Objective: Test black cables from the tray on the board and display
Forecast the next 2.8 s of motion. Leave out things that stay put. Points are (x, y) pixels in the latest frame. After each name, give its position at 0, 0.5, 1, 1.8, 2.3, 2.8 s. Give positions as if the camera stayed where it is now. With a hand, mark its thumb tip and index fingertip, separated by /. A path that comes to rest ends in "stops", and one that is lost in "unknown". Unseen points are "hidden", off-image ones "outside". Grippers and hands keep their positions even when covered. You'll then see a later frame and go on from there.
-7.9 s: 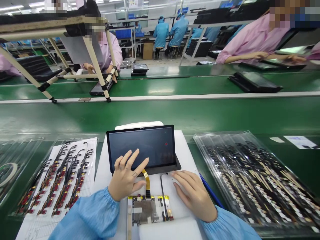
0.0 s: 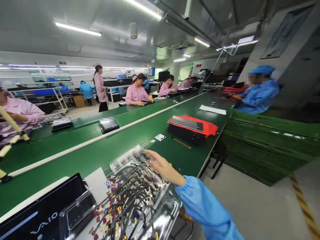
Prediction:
clear plastic tray of black cables with red connectors: hidden hidden (149, 145) (162, 141) (170, 149) (179, 157)
orange flat strip: (182, 143) (182, 143) (182, 143) (184, 144) (205, 169) (207, 165)
right hand: (148, 163)/(142, 153) (170, 161)/(170, 159) (180, 160)/(182, 159) (185, 145)/(187, 145) (204, 165)/(201, 165) (207, 168)/(205, 171)

